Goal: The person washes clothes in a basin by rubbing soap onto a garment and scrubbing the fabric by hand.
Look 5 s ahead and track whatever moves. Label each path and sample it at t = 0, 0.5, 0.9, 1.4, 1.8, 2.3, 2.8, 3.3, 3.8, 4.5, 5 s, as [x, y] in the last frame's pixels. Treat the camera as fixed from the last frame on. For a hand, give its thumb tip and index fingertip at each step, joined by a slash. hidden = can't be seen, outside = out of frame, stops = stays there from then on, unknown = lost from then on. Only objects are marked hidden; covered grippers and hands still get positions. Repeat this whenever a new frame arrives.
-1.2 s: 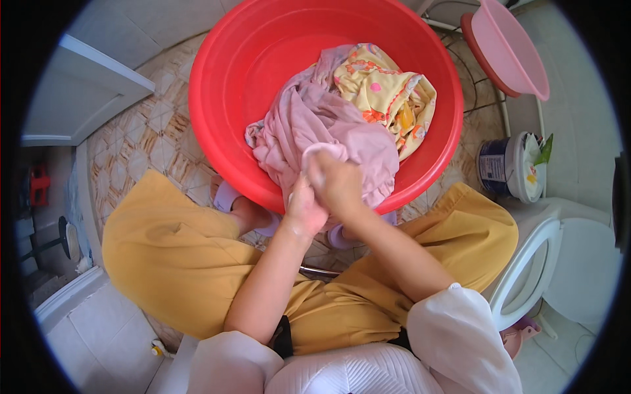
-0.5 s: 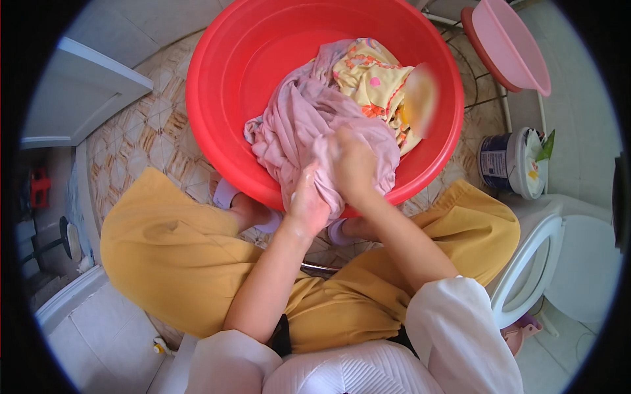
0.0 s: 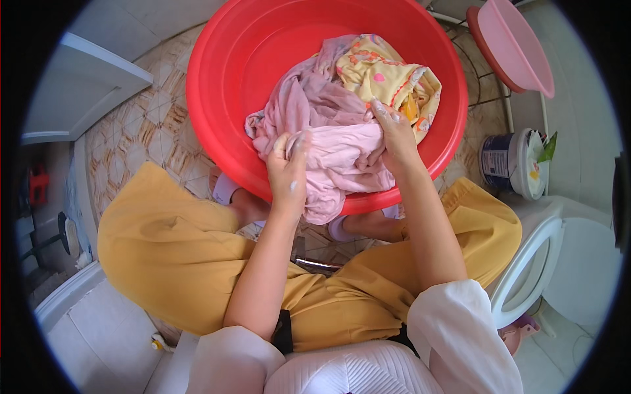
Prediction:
pink garment: [320, 136] [327, 121] [320, 120] [319, 128] [322, 130] [323, 121] [324, 124] [322, 123] [324, 125] [321, 125] [327, 129]
left hand: [304, 135]/[306, 147] [309, 143]/[323, 131] [307, 152]/[319, 135] [325, 146]/[318, 125] [298, 129]/[302, 128] [325, 138]/[313, 113] [328, 163]/[328, 144] [332, 163]/[332, 142] [328, 159]/[331, 146] [318, 170]/[326, 151] [319, 146]/[325, 134]
right hand: [371, 105]/[367, 117] [326, 147]/[322, 132] [291, 175]/[281, 152] [356, 125]/[352, 104] [346, 141]/[339, 134] [337, 134]/[341, 128] [330, 132]/[334, 136] [341, 128]/[344, 143] [328, 136]/[331, 142] [308, 152]/[315, 157] [372, 102]/[368, 109]

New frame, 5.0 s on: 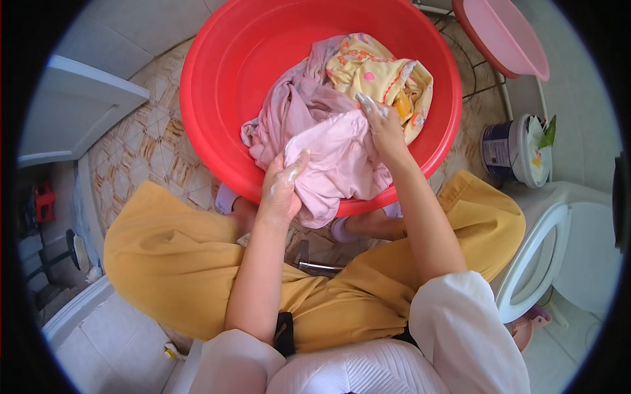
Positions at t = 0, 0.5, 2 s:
left hand: [308, 151]/[314, 138] [310, 156]/[328, 141] [323, 160]/[320, 155]
right hand: [359, 102]/[356, 109] [317, 150]/[320, 148] [371, 96]/[366, 108]

